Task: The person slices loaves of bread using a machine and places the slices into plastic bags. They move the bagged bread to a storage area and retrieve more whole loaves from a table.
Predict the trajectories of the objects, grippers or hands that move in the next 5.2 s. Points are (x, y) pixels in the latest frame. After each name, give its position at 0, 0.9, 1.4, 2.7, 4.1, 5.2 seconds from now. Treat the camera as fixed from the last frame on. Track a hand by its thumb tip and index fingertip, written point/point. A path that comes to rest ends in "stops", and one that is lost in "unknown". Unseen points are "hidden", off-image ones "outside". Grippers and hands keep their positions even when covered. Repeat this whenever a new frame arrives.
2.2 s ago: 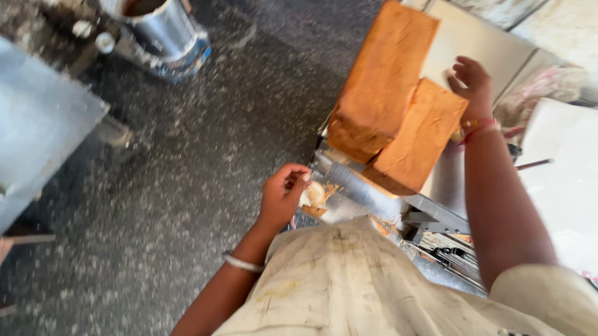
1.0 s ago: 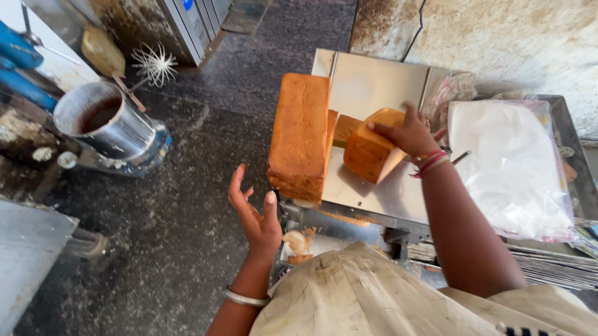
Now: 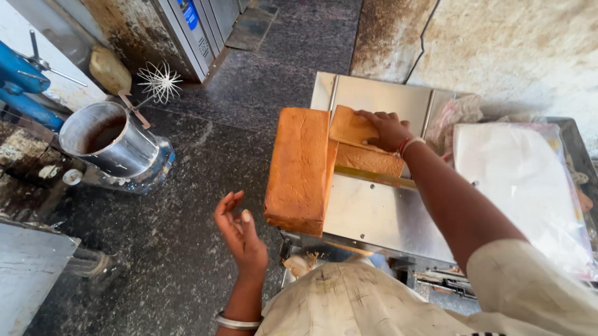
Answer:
golden bread loaf: (362, 129) (371, 144) stops
golden bread loaf: (299, 168) (309, 93) (364, 96) (383, 119) stops
clear plastic bag: hidden hidden hidden hidden outside (334, 310)
left hand: (244, 210)/(231, 192) (318, 234)/(272, 176) (312, 221)/(304, 188) outside outside (312, 285)/(319, 252)
right hand: (364, 144)/(358, 112) (340, 120)/(310, 49) (385, 103)/(369, 79) (564, 279)/(587, 255) outside (357, 320)/(360, 289)

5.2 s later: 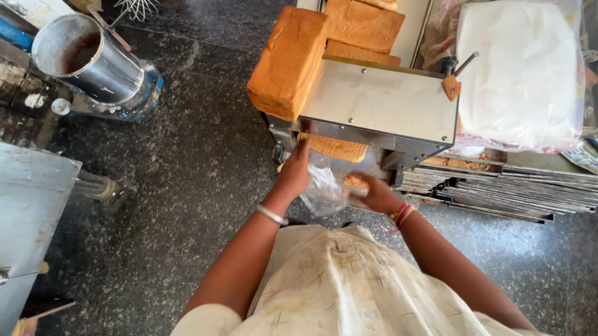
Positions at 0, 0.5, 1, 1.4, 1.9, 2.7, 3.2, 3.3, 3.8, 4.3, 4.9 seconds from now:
sliced bread loaf: (334, 147) (339, 144) (338, 148) (338, 152) (338, 151) (353, 183) (431, 71) (435, 73) (426, 66) stops
clear plastic bag: (324, 189) (331, 171) (332, 178) (326, 182) (321, 183) (318, 207) (416, 115) (415, 110) (403, 77) outside outside
left hand: (303, 168)/(307, 136) (314, 141)/(318, 128) (318, 149)/(320, 133) (317, 154)/(317, 137) (312, 156)/(307, 137) (309, 181)/(313, 178) (434, 50)/(483, 28) (430, 47)/(481, 25) (387, 33)/outside outside outside
right hand: (346, 195)/(350, 171) (355, 150)/(371, 138) (348, 144)/(360, 141) (345, 145)/(363, 141) (343, 148)/(362, 145) (369, 192)/(374, 188) (460, 106)/(438, 102) (458, 121)/(453, 103) (437, 108)/(495, 60) (494, 11)/(505, 34) outside

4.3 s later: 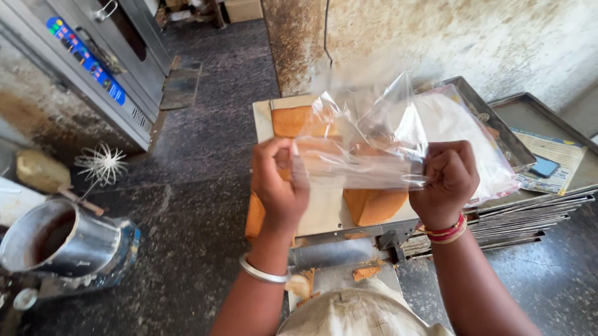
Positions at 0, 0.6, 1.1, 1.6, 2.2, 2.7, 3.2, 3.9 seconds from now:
sliced bread loaf: (376, 187) (376, 187) (376, 187) (376, 187) (386, 171) (390, 179) (394, 217) outside
clear plastic bag: (363, 135) (380, 70) (394, 108) (390, 145) (394, 156) (395, 173) (397, 215) outside
left hand: (301, 144)/(287, 132) (358, 97)/(345, 79) (364, 153)/(362, 148) (363, 200)/(365, 193) (415, 196)/(351, 148) (389, 220)/(371, 177) (375, 243)/(373, 226) outside
right hand: (419, 156)/(435, 172) (409, 102)/(422, 93) (425, 150)/(427, 134) (422, 185)/(425, 175) (437, 178)/(414, 153) (388, 230)/(387, 199) (397, 248)/(390, 234) outside

